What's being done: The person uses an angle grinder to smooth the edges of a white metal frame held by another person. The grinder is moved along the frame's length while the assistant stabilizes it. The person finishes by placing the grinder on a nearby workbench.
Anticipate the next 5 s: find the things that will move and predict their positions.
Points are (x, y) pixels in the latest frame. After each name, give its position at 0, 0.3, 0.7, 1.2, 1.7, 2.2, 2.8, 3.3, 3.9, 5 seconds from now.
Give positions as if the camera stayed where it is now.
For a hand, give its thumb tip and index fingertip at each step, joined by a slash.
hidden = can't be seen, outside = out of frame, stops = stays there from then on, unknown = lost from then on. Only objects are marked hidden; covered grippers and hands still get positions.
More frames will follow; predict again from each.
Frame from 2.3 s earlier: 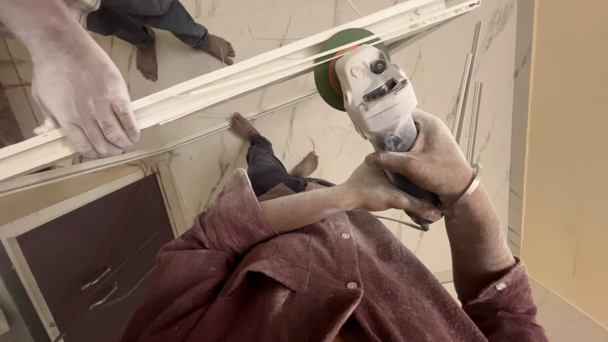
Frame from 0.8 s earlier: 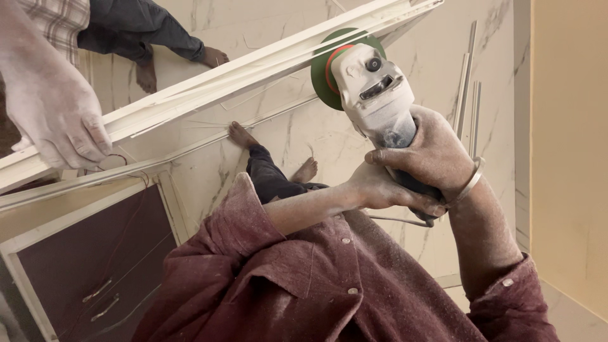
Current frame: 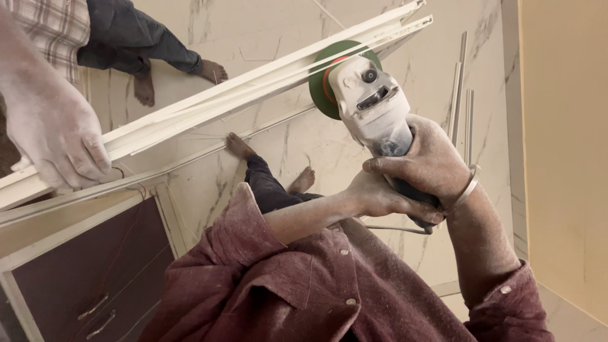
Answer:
angle grinder with green disc: (381, 124) (382, 122) (384, 120) (385, 119) (392, 117) (396, 117) (396, 112) (400, 112) (409, 106) (452, 88)
left hand: (432, 219)/(427, 192) (431, 216)/(426, 189) (433, 214)/(428, 188) (431, 212)/(423, 182) (437, 213)/(428, 181) (442, 209)/(436, 176) (439, 209)/(430, 177) (441, 208)/(433, 169) (450, 206)/(442, 172) (465, 195)/(464, 173)
right hand: (371, 167)/(373, 139) (371, 165)/(373, 138) (373, 163)/(377, 137) (373, 160)/(374, 133) (380, 159)/(382, 132) (386, 157)/(387, 134) (385, 153)/(387, 129) (390, 152)/(390, 129) (395, 148)/(399, 128) (432, 117)/(431, 103)

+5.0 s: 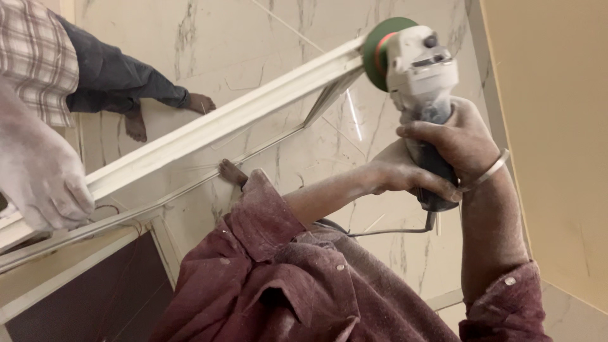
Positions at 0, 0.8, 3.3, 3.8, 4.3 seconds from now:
angle grinder with green disc: (424, 99) (436, 120) (504, 192) (471, 193) (425, 203)
left hand: (451, 200)/(449, 179) (471, 221)/(458, 193) (226, 131)/(205, 126) (238, 151)/(179, 103) (433, 323)/(434, 277)
right hand: (408, 128)/(406, 114) (422, 152)/(420, 133) (501, 215)/(488, 188) (462, 210)/(452, 185) (402, 226)/(402, 208)

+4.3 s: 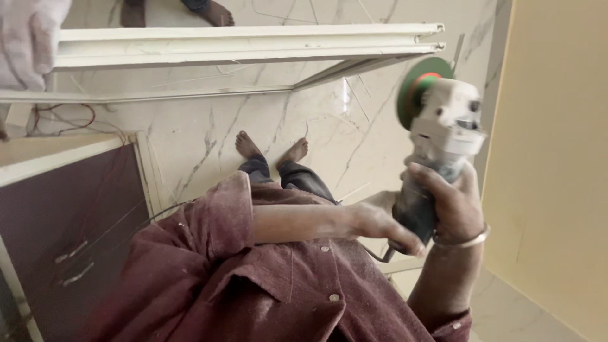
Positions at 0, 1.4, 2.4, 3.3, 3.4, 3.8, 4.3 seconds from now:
angle grinder with green disc: (438, 155) (346, 145) (358, 143) (371, 155) (367, 153) (365, 150) (360, 153)
left hand: (419, 252)/(419, 223) (378, 249)/(373, 176) (388, 246)/(383, 182) (395, 253)/(392, 192) (394, 252)/(390, 190) (394, 253)/(385, 189) (389, 254)/(388, 197)
right hand: (417, 168)/(418, 155) (354, 159)/(340, 145) (367, 157)/(353, 147) (378, 168)/(362, 156) (375, 166)/(360, 156) (377, 163)/(360, 154) (371, 167)/(357, 158)

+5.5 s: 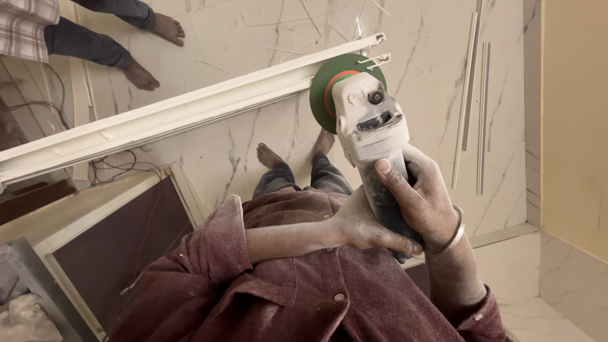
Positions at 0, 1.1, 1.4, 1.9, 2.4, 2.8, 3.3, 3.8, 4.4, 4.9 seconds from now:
angle grinder with green disc: (375, 148) (373, 148) (387, 146) (403, 148) (392, 127) (382, 133) (355, 138) (322, 134) (343, 128) (417, 119)
left hand: (417, 249)/(407, 181) (417, 249)/(409, 181) (418, 249)/(411, 182) (421, 243)/(415, 196) (420, 225)/(414, 189) (420, 234)/(407, 169) (411, 235)/(395, 166) (390, 228)/(375, 163) (394, 234)/(387, 163) (428, 222)/(434, 190)
right hand: (381, 164)/(369, 154) (379, 166)/(367, 153) (393, 163)/(379, 153) (411, 159)/(390, 153) (402, 140)/(383, 138) (384, 148)/(371, 140) (359, 156)/(349, 148) (321, 154)/(315, 148) (342, 146)/(335, 141) (431, 127)/(406, 128)

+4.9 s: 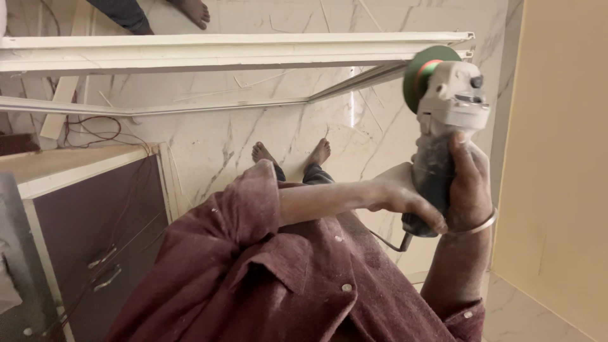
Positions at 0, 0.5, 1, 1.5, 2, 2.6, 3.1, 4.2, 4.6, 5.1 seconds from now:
angle grinder with green disc: (444, 131) (467, 158) (422, 113) (379, 119) (336, 118) (271, 108) (199, 99) (16, 121) (127, 131) (201, 136)
left hand: (439, 226)/(440, 201) (428, 238)/(417, 219) (416, 205)/(406, 186) (384, 216)/(383, 197) (349, 219)/(352, 200) (313, 215)/(317, 192) (266, 200)/(271, 178) (146, 191)/(139, 148) (245, 180)/(204, 140) (253, 229)/(256, 208)
right hand: (464, 136)/(432, 137) (451, 163)/(448, 157) (398, 130)/(402, 125) (352, 139)/(358, 130) (311, 141)/(319, 135) (245, 143)/(257, 135) (176, 139)/(188, 129) (16, 171)/(25, 150) (105, 195)/(106, 164) (189, 170)/(191, 148)

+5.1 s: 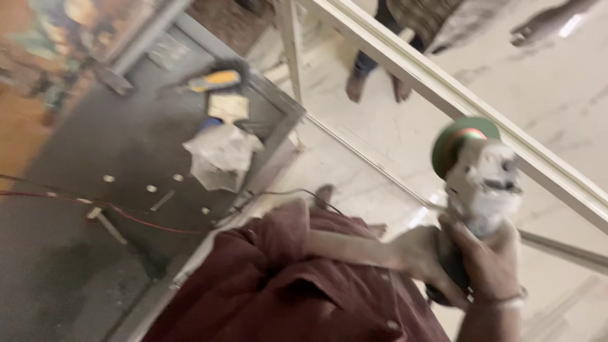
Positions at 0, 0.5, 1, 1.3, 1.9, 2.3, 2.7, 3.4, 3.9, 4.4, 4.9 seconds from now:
angle grinder with green disc: (475, 207) (414, 170) (364, 162) (425, 187) (577, 285) (603, 301) (602, 299) (605, 301) (601, 305) (594, 306) (591, 309)
left hand: (459, 306)/(451, 286) (421, 266)/(410, 244) (395, 275)/(400, 224) (431, 311)/(439, 260) outside outside outside outside outside outside outside
right hand: (446, 221)/(454, 207) (393, 192)/(397, 183) (348, 198)/(369, 174) (402, 219)/(420, 200) (548, 296)/(562, 289) (589, 310)/(590, 302) outside/(584, 295) outside/(586, 300) (605, 312)/(578, 304) (601, 314)/(572, 308) (600, 316)/(572, 306)

